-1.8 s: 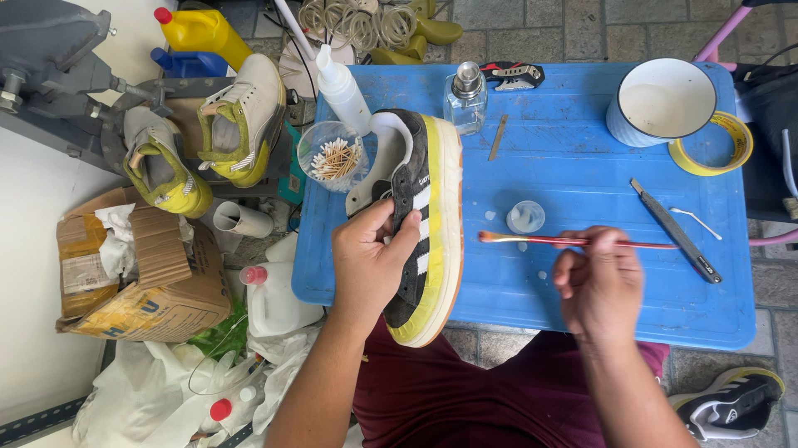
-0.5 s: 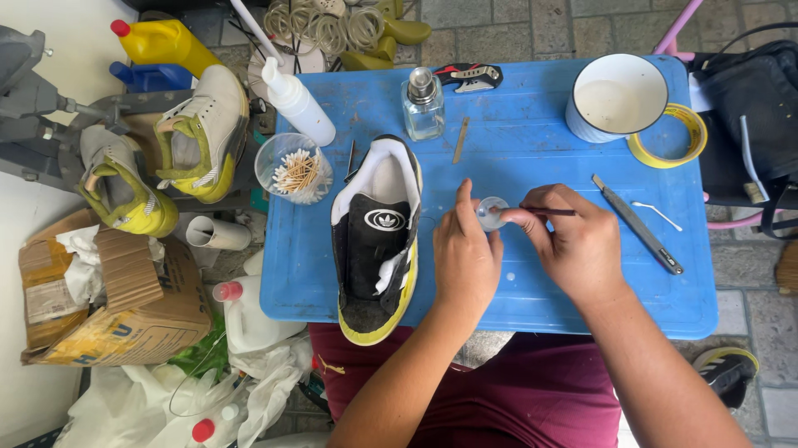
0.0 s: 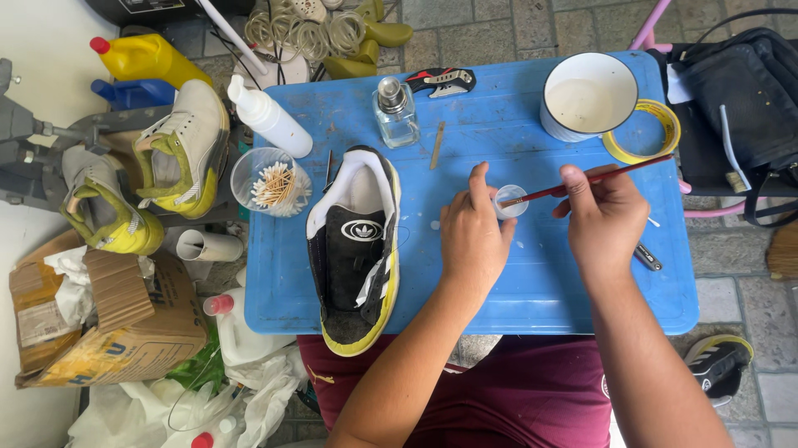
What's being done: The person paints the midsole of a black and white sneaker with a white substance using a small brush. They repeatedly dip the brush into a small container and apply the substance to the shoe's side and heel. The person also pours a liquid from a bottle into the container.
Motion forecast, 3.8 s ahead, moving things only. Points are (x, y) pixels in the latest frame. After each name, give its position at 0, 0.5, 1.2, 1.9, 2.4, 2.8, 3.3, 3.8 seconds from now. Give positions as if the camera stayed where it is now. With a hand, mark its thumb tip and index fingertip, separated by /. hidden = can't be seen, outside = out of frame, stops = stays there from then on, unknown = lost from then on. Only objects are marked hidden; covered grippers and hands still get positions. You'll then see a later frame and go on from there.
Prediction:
red-handled paintbrush: (583, 180) (573, 175) (615, 190) (496, 261) (483, 257) (491, 257) (496, 253) (491, 262)
left hand: (511, 223)/(483, 166) (515, 217)/(490, 156) (399, 289)/(368, 249) (364, 250)/(352, 249) (365, 251)/(349, 255) (369, 249)/(352, 256) (363, 249)/(352, 249) (361, 243)/(344, 252)
right hand: (567, 167)/(570, 181) (545, 170)/(562, 185) (637, 167)/(618, 184) (520, 245)/(501, 253) (504, 244)/(490, 250) (508, 249)/(497, 250) (515, 244)/(503, 247) (511, 251)/(500, 254)

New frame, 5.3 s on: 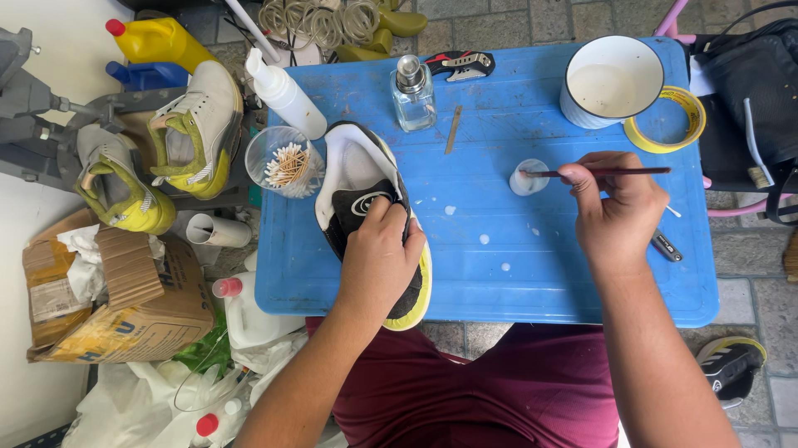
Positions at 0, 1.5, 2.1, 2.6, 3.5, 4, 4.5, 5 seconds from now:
red-handled paintbrush: (595, 172) (608, 181) (639, 180) (567, 240) (504, 262) (504, 262) (507, 262) (495, 254)
small clear plastic cup: (529, 177) (541, 191) (529, 192) stops
left hand: (418, 222)/(404, 228) (528, 209)/(531, 173) (467, 207)/(450, 172) (422, 239)/(402, 244) (400, 234)/(386, 243) (392, 231)/(378, 244) (391, 228)/(378, 241) (391, 227)/(381, 237)
right hand: (564, 162)/(586, 173) (572, 171)/(596, 180) (663, 158)/(650, 171) (597, 226)/(578, 234) (529, 248)/(517, 257) (532, 250)/(519, 261) (534, 250)/(523, 259) (526, 245)/(506, 250)

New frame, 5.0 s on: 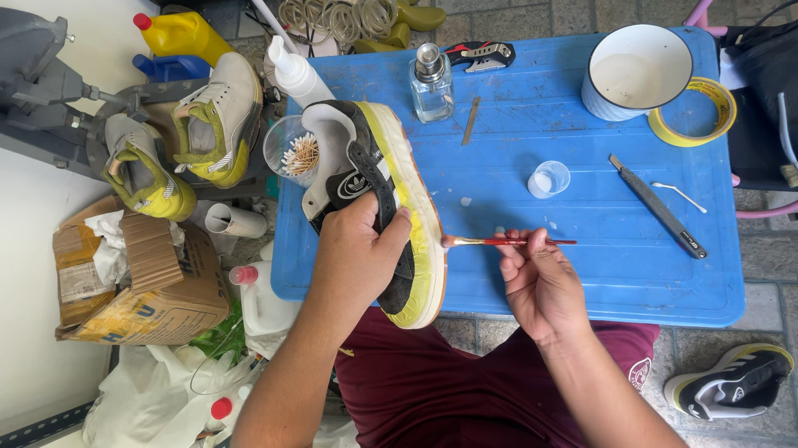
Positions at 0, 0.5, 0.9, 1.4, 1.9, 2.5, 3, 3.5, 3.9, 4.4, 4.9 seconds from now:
black and white sneaker with yellow tape: (379, 212) (379, 207) (383, 206) (383, 210) (399, 225) (414, 241) stops
red-handled paintbrush: (510, 241) (565, 256) (566, 269) (575, 272) (656, 202) (687, 187) (770, 268) outside (726, 266) (791, 169) (760, 115)
white squeeze bottle with black label: hidden hidden hidden hidden hidden hidden hidden hidden (507, 223) (633, 189) (615, 155)
left hand: (406, 209)/(396, 219) (409, 205)/(397, 217) (414, 203)/(402, 217) (415, 206)/(403, 219) (446, 227)/(433, 241) (438, 203)/(401, 214) (315, 72)/(287, 75) outside (497, 248)/(448, 173) (554, 259)/(513, 181) (566, 204)/(545, 185)
right hand: (542, 232)/(522, 238) (579, 251)/(578, 257) (574, 271)/(579, 265) (577, 273)/(586, 262) (621, 187)/(656, 200) (694, 173)/(698, 185) unknown

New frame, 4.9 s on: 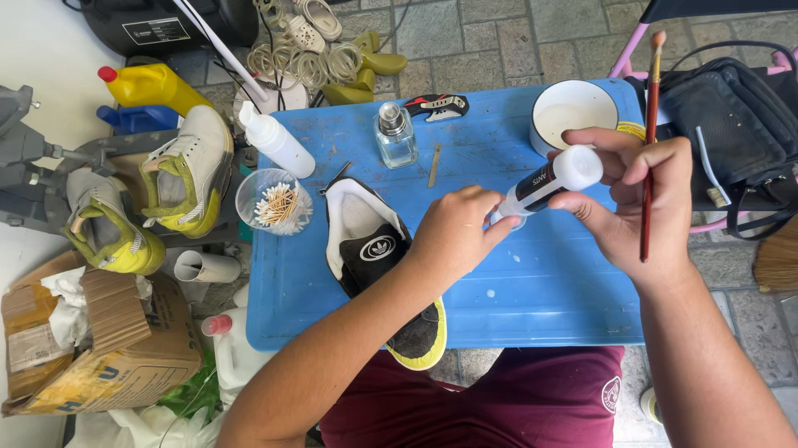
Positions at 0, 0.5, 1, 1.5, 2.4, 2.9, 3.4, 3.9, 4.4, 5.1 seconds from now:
red-handled paintbrush: (651, 147) (628, 138) (641, 144) (644, 145) (655, 152) (655, 144) (660, 143) (612, 148) (603, 151) (598, 152)
white squeeze bottle with black label: (549, 182) (548, 162) (561, 161) (565, 160) (576, 161) (577, 160) (582, 156) (552, 172) (530, 175) (529, 177)
left hand: (518, 225)/(499, 208) (524, 213)/(496, 202) (524, 210)/(508, 191) (522, 208)/(515, 189) (528, 204)/(519, 196) (529, 207)/(524, 192) (523, 206)/(524, 194) (500, 193)/(512, 163) (523, 207)/(519, 164) (522, 205)/(520, 165)
right hand: (562, 201)/(632, 173) (561, 175)/(616, 153) (556, 173)/(624, 151) (565, 166)/(629, 157) (582, 162)/(643, 152) (581, 160)/(640, 151) (590, 154)/(646, 142) (546, 192)/(598, 166) (534, 193)/(590, 168) (528, 193)/(583, 174)

